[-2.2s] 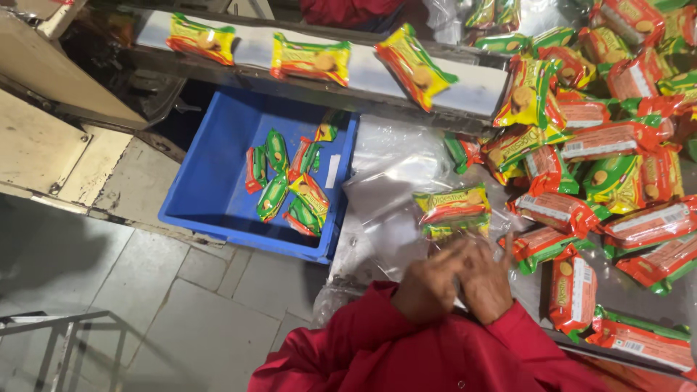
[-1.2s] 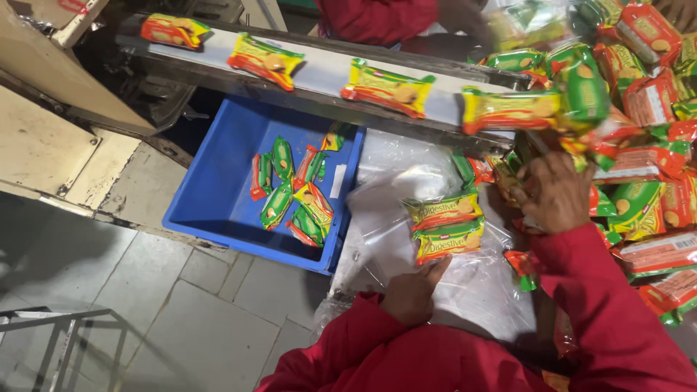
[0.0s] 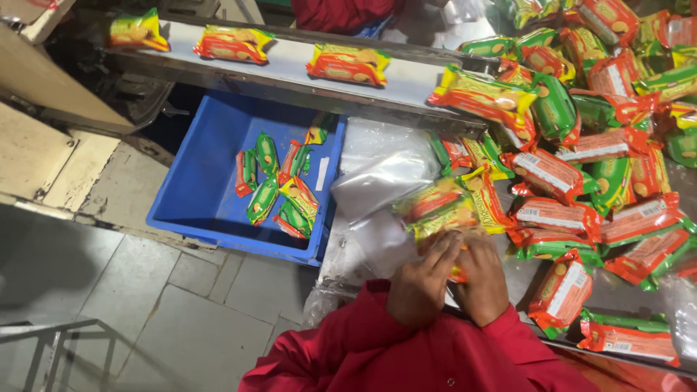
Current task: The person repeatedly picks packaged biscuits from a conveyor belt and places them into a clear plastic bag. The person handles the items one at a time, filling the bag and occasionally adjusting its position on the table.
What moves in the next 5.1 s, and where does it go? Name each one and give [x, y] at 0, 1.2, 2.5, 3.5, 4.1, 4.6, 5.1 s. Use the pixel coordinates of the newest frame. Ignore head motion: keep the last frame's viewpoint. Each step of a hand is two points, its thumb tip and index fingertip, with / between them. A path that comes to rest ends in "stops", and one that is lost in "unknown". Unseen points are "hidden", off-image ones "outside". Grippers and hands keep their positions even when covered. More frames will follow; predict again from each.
clear plastic bag: hidden [398, 220] [418, 252] [411, 240] [408, 231] stops
biscuit packet: hidden [643, 220] [446, 264] [405, 227] [406, 222] [400, 217] [399, 216]
biscuit packet: hidden hidden [458, 178] [458, 178] [440, 186] [448, 251] [503, 239]
left hand: [446, 273]/[459, 237] [423, 254]/[428, 248] [413, 252]/[411, 250] [401, 272]/[413, 251] [397, 277]/[409, 247] [418, 272]/[430, 242] [416, 286]/[438, 260]
right hand: [456, 265]/[452, 247] [644, 198]/[643, 192] [436, 267]/[442, 250] [439, 272]/[414, 255] [451, 182]/[439, 170] [432, 269]/[422, 255] [488, 260]/[518, 230]

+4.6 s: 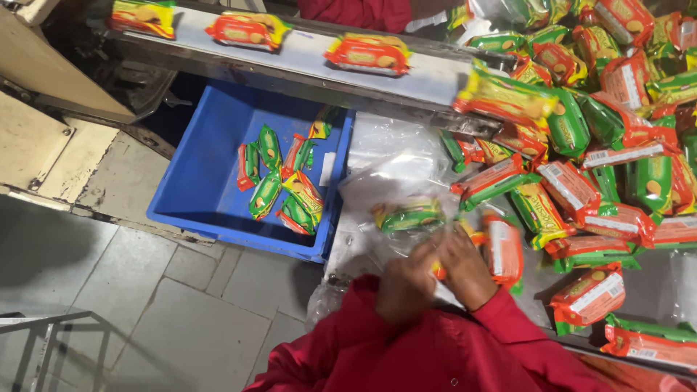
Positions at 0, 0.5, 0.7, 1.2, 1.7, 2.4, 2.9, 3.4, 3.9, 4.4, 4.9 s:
clear plastic bag: [414, 226] [415, 228] [413, 223] [420, 219] [411, 215] [411, 218] [414, 225] [432, 230] outside hidden hidden
biscuit packet: [408, 216] [406, 214] [413, 214] [415, 204] [400, 196] [402, 199] [402, 209] [410, 213] outside hidden hidden
biscuit packet: [455, 250] [516, 240] [450, 249] [427, 222] [418, 218] [417, 221] [420, 232] [430, 230] outside hidden hidden
biscuit packet: [538, 212] [538, 212] [538, 212] [538, 212] [537, 224] [536, 236] [475, 273] [509, 232] outside hidden hidden
left hand: [425, 272]/[438, 242] [423, 286]/[446, 260] [417, 275]/[411, 234] [449, 276]/[460, 263] [417, 275]/[434, 247] [413, 278]/[437, 258] [439, 280]/[459, 235] [464, 288]/[471, 280] [421, 261]/[421, 229] [406, 243]/[406, 243] [412, 247]/[411, 247]
right hand: [438, 268]/[429, 254] [500, 261]/[532, 231] [448, 264]/[470, 247] [436, 248]/[433, 216] [518, 231]/[533, 187] [519, 249]/[542, 212] [455, 268]/[473, 242] [441, 287]/[459, 256] outside [662, 223]/[683, 213] [474, 214]/[464, 185]

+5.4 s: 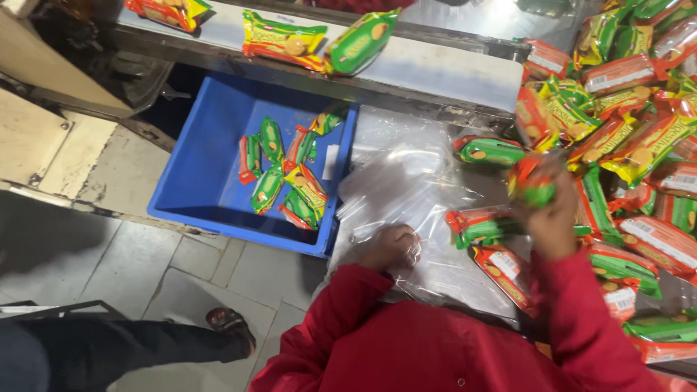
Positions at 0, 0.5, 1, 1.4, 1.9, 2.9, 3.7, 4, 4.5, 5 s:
clear plastic bag: [408, 223] [411, 223] [419, 216] [419, 223] [438, 225] [441, 225] [435, 215] [436, 217] [446, 218] [437, 212]
biscuit packet: [534, 181] [469, 231] [465, 239] [445, 264] [440, 216] [439, 213] [424, 191] [426, 193] [441, 196] [426, 180]
biscuit packet: [485, 225] [485, 225] [485, 225] [485, 225] [485, 225] [452, 260] [439, 217] [442, 221] [458, 222] [441, 211]
biscuit packet: [506, 278] [506, 278] [506, 278] [506, 278] [506, 278] [506, 278] [529, 245] [536, 272] [470, 272] [458, 242]
left hand: [412, 238]/[418, 242] [432, 252]/[423, 253] [424, 256]/[434, 257] [432, 270]/[447, 247] [438, 266]/[456, 237] [442, 269]/[458, 235] [439, 274]/[458, 245] [428, 275]/[452, 242] [443, 267]/[457, 240] [451, 277]/[471, 258]
right hand: [513, 197]/[530, 182] [457, 250]/[479, 234] [453, 256]/[475, 240] [442, 265]/[435, 244] [449, 264]/[443, 243] [453, 260]/[450, 243] [520, 272]/[544, 230] [493, 281]/[508, 257] [462, 270]/[461, 251] [447, 271]/[440, 245]

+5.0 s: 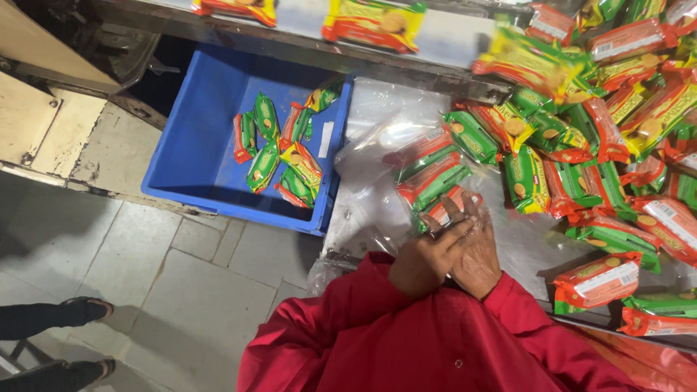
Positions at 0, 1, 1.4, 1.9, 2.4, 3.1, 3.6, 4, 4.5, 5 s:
clear plastic bag: [433, 187] outside hidden hidden hidden hidden hidden hidden hidden hidden
clear plastic bag: hidden hidden hidden [397, 195] [405, 189] [412, 209] [415, 213] [421, 215] [436, 222] [440, 224]
biscuit packet: [423, 155] [686, 134] hidden hidden hidden hidden hidden hidden hidden hidden
biscuit packet: [435, 182] outside hidden hidden hidden hidden hidden hidden hidden hidden
biscuit packet: [449, 209] outside hidden hidden hidden hidden hidden hidden hidden hidden
biscuit packet: [470, 136] [470, 136] [470, 136] [470, 136] [465, 120] [428, 173] stops
biscuit packet: hidden hidden hidden hidden hidden [500, 176] [457, 235] [454, 231] [457, 213] [455, 222]
biscuit packet: hidden hidden hidden hidden [550, 200] [550, 200] [550, 200] [550, 200] [550, 200] [528, 224]
left hand: [446, 252]/[467, 233] [423, 234]/[426, 202] [431, 237]/[425, 226] [423, 257]/[417, 239] [423, 221]/[412, 227] [426, 233]/[438, 222] [431, 219]/[439, 212] [407, 235]/[417, 221] [450, 276]/[478, 231] [435, 265]/[464, 207]
right hand: [443, 247]/[436, 220] [693, 209]/outside outside [618, 198]/[629, 188] [472, 167]/[462, 134] [475, 238]/[493, 196] [469, 261]/[478, 233] [450, 249]/[461, 227] [456, 254]/[449, 236] [523, 246]/[539, 193]

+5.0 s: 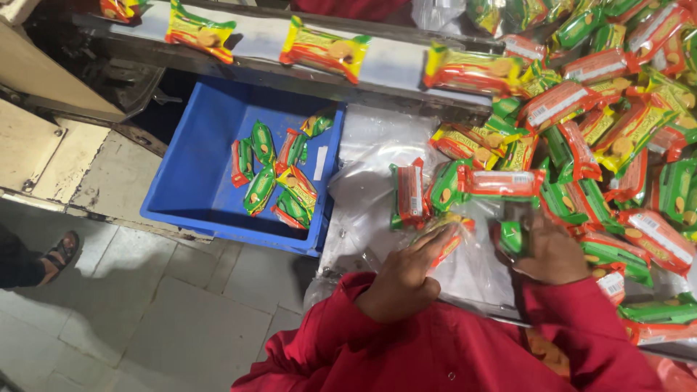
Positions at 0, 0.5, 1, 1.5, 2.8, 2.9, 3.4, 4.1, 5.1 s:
clear plastic bag: [430, 240] [434, 238] [438, 243] [444, 253] [437, 229] [437, 236] [433, 232] [435, 226] [442, 226]
biscuit packet: [444, 237] [447, 234] [449, 240] [449, 245] [430, 204] [433, 216] [428, 211] [429, 205] [440, 201]
biscuit packet: [512, 236] [499, 277] [496, 296] [526, 304] [444, 230] [451, 238] [447, 237] [453, 229] [471, 231]
biscuit packet: hidden hidden hidden hidden hidden hidden hidden [516, 237] [457, 268]
left hand: [428, 280]/[452, 223] [439, 288]/[455, 230] [454, 312]/[469, 258] [441, 296]/[457, 245] [448, 296]/[475, 264] [435, 287]/[464, 260] [429, 287]/[446, 250] [438, 284]/[471, 258] [455, 278]/[473, 249]
right hand: [514, 261]/[525, 209] [496, 300]/[513, 279] [517, 311]/[507, 273] [519, 339]/[507, 293] [457, 273]/[459, 262] [475, 285]/[477, 275] [476, 224]/[482, 184] [505, 267]/[530, 234] [459, 298]/[456, 275]

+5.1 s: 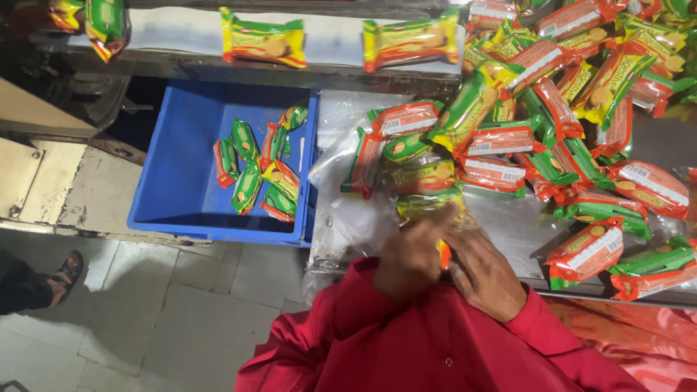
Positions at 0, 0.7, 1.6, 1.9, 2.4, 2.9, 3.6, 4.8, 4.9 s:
clear plastic bag: [427, 201] [480, 217] hidden hidden hidden hidden hidden hidden hidden
clear plastic bag: hidden hidden hidden [332, 160] [332, 160] [332, 160] [373, 174] [362, 172] [362, 172]
biscuit packet: [420, 176] [445, 193] hidden hidden hidden hidden hidden hidden hidden
biscuit packet: [429, 203] [477, 211] hidden hidden hidden hidden hidden hidden hidden
biscuit packet: [446, 242] [514, 238] hidden hidden hidden hidden hidden hidden hidden
left hand: [443, 252]/[457, 221] [443, 287]/[456, 284] [430, 242]/[418, 218] [429, 244]/[416, 217] [435, 246]/[432, 210] [419, 225]/[417, 219] [419, 245]/[414, 234] [413, 217]/[411, 232] [418, 215]/[410, 234]
right hand: [452, 271]/[446, 248] [489, 240]/[514, 210] [374, 223]/[350, 201] [379, 182]/[362, 140] [503, 138]/[490, 96] unknown

